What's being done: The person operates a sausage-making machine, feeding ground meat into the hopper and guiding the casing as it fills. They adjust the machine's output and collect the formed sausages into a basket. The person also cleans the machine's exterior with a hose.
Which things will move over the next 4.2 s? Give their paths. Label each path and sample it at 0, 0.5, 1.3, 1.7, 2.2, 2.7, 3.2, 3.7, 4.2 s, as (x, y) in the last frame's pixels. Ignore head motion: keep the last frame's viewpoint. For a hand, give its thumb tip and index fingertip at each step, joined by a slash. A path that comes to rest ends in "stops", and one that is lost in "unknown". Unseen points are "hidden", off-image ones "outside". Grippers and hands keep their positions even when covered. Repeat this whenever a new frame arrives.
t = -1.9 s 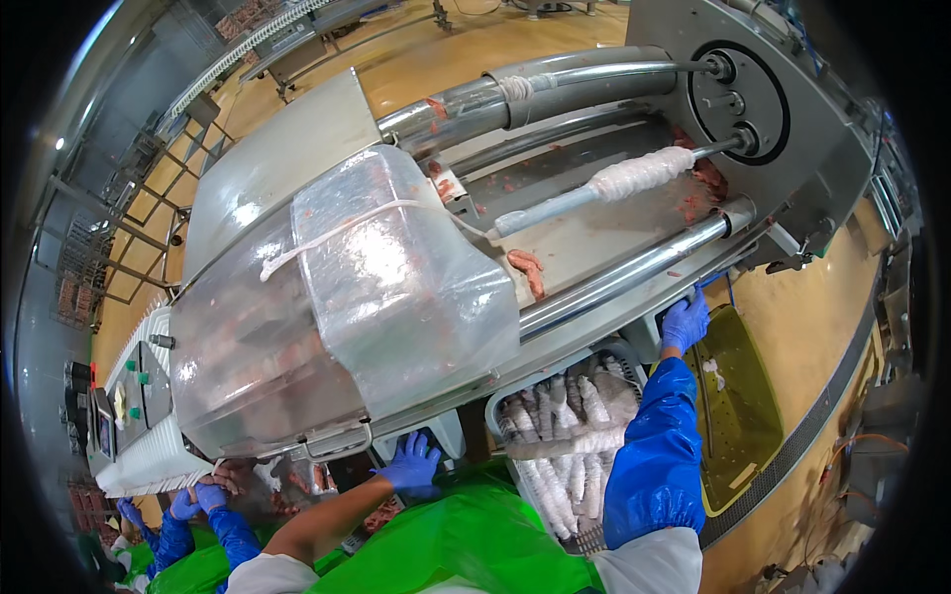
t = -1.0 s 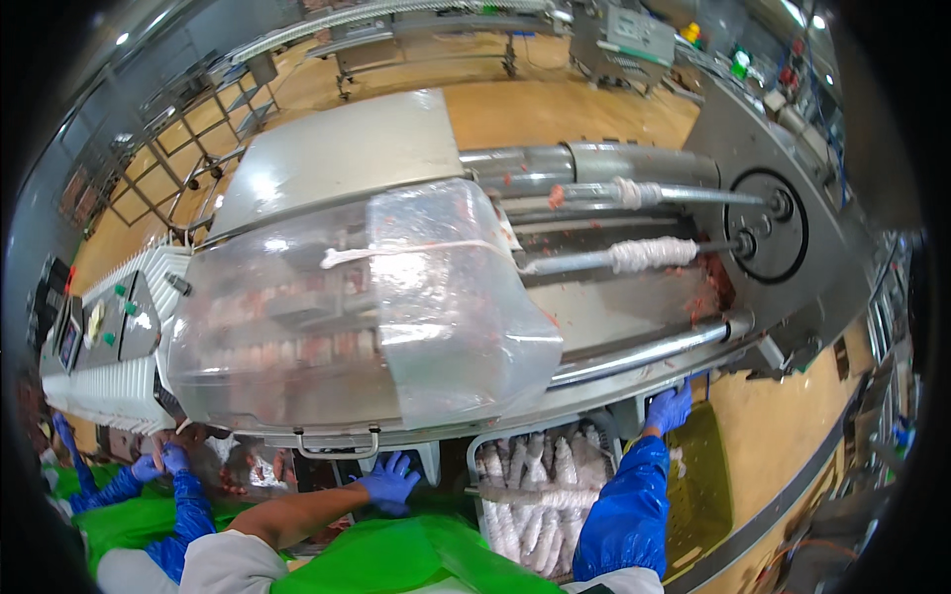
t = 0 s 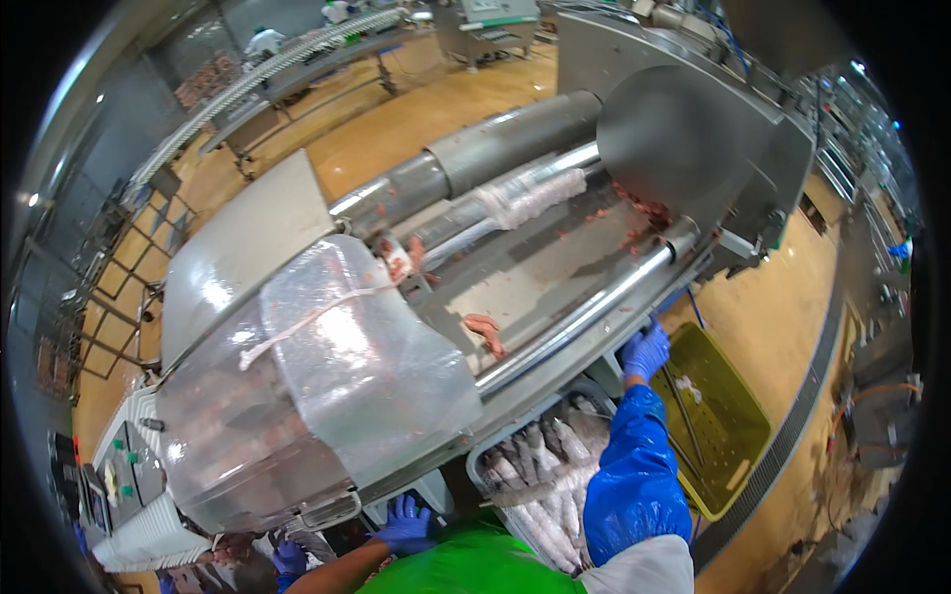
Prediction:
left hand: (437, 543)/(424, 508) (441, 540)/(430, 510) (442, 537)/(433, 501) (448, 549)/(439, 513) (444, 548)/(431, 512) (444, 547)/(431, 512) (450, 549)/(434, 515) (451, 533)/(441, 499) (446, 482)/(473, 487)
right hand: (643, 332)/(651, 318) (646, 333)/(652, 318) (643, 329)/(659, 317) (641, 331)/(653, 321) (640, 332)/(652, 320) (642, 333)/(653, 319) (640, 330)/(651, 319) (490, 369)/(491, 352) (489, 403)/(498, 394)

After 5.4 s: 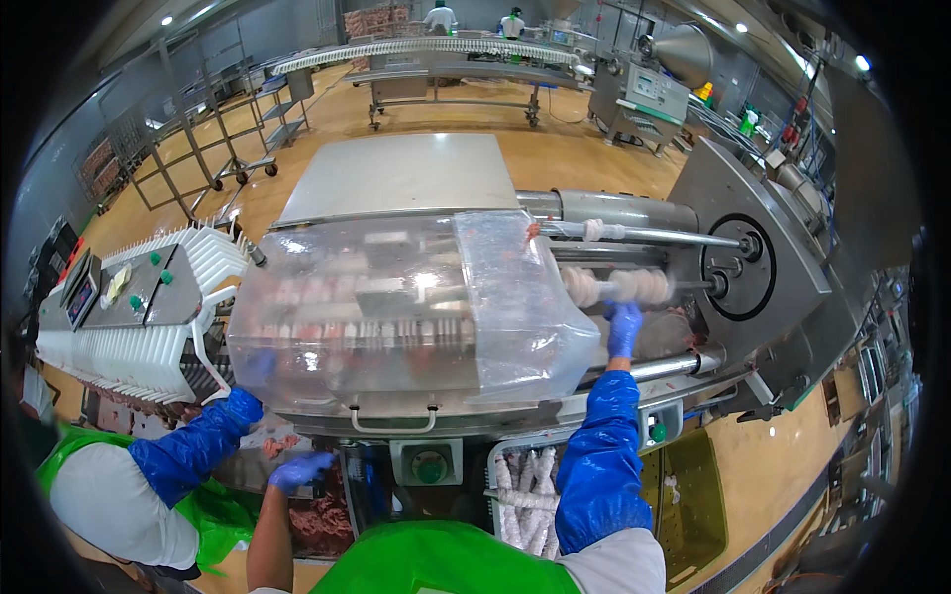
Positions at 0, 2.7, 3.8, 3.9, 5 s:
left hand: (331, 460)/(333, 460) (320, 486)/(319, 479) outside outside outside
right hand: (615, 303)/(609, 301) (103, 238)/(99, 171) unknown

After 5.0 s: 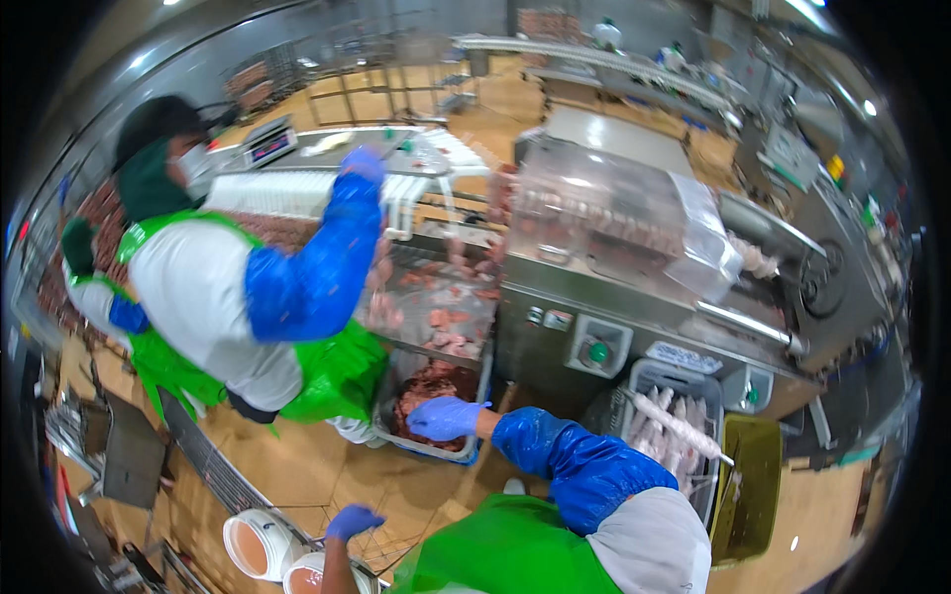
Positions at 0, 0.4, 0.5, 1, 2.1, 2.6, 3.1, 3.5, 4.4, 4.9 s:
metal rod loaded with white sausage casings: (676, 426) (676, 426) (676, 426) (676, 426) (676, 426) (676, 426) (676, 426) (676, 426) (676, 426) (658, 447)
left hand: (385, 522)/(377, 524) (590, 366)/(588, 365) (599, 336)/(594, 340) (494, 183)/(493, 190) (487, 287)/(480, 284) (461, 360)/(455, 360) (484, 313)/(476, 316) (533, 283)/(520, 291) (707, 187)/(699, 183) (717, 203)/(714, 207)
right hand: (413, 433)/(415, 429) (607, 343)/(593, 349) (657, 324)/(641, 333) (637, 252)/(629, 267) (616, 248)/(611, 252) (663, 249)/(659, 245) (722, 273)/(718, 266) (729, 279)/(726, 274) (731, 282)/(730, 275) (705, 459)/(707, 469)

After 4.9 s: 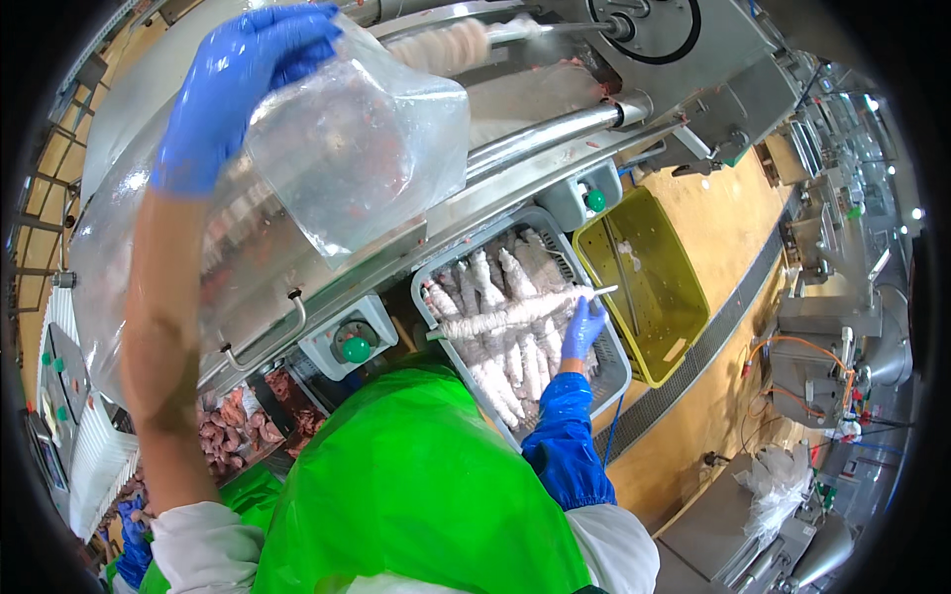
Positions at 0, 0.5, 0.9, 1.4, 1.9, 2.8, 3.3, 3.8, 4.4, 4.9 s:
metal rod loaded with white sausage casings: (517, 315) (542, 280) outside (241, 43) (178, 82) (168, 133) (97, 202) (88, 213) (90, 219) (109, 223)
left hand: (338, 28)/(347, 31) (432, 356)/(428, 305) (335, 383)/(365, 305) (187, 255)/(169, 230) (121, 241)/(104, 220) (127, 247)/(111, 225) (97, 292)/(81, 275) (105, 288)/(85, 264) (104, 287)/(86, 265) (101, 280)/(86, 262)
right hand: (581, 297)/(590, 298) (624, 235)/(599, 204) (671, 29)/outside (561, 41)/(543, 34) (502, 54)/(486, 44) outside (230, 109)/(180, 96) (225, 129)/(184, 104) (187, 162)/(166, 135) (190, 148)/(161, 113)

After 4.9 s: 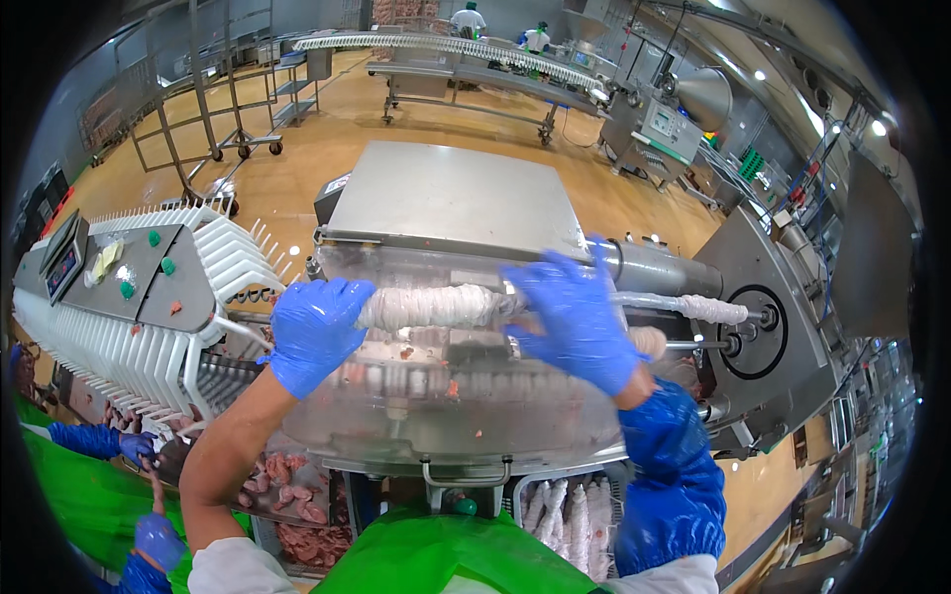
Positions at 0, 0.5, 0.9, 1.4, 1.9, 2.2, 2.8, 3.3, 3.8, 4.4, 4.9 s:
metal rod loaded with white sausage casings: (446, 307) (481, 310) (440, 295) (570, 385) (659, 446) (657, 447) (656, 517) (574, 530) (561, 537) stops
bunched length of white sausage casing: (710, 309) (752, 324) (729, 309) (729, 309) (729, 309) (729, 309) (729, 309) (724, 308) (742, 316) (725, 317) (734, 330)
left hand: (364, 315)/(373, 291) (375, 319)/(380, 295) (348, 301)/(349, 276) (571, 394)/(580, 375) (641, 439)/(644, 408) (625, 423)/(617, 388) (671, 336)/(699, 302) (677, 305)/(670, 292) (585, 302)/(568, 297) (300, 249)/(290, 264) (159, 175)/(167, 183)
right hand: (531, 324)/(534, 283) (704, 317)/(707, 306) (540, 321)/(568, 311) (623, 429)/(636, 425) (693, 498)/(703, 499) (697, 496)/(709, 501) (610, 513)/(603, 521) (539, 531)/(518, 542) (758, 368)/(767, 356) (731, 304)/(734, 292) (723, 292)/(743, 275)

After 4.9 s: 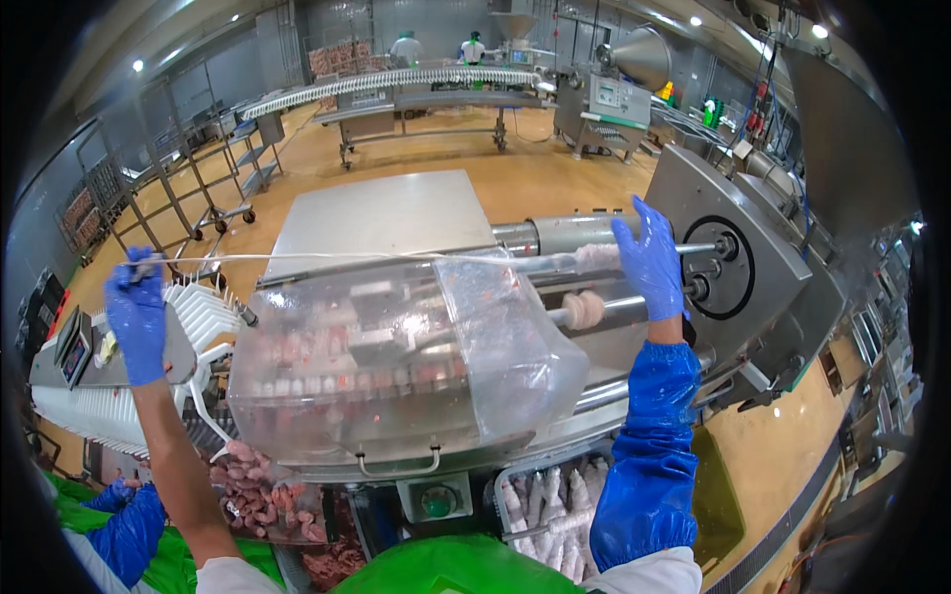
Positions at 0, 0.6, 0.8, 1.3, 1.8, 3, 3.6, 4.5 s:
bunched length of white sausage casing: (606, 257) (628, 254) (617, 253) (624, 249) (605, 247) (617, 253) stops
left hand: (120, 273)/(127, 277) (365, 209)/(385, 188) (479, 263)/(475, 246) (461, 260)/(447, 239) (478, 272)/(473, 266) (287, 342)/(284, 347) (289, 342)/(287, 345) (292, 349)/(289, 352)
right hand: (619, 227)/(641, 203) (537, 264)/(525, 239) (537, 269)/(536, 253) (555, 263)/(557, 244) (513, 260)/(513, 246) (566, 343)/(562, 334) (560, 328)/(556, 320) (615, 295)/(627, 269)

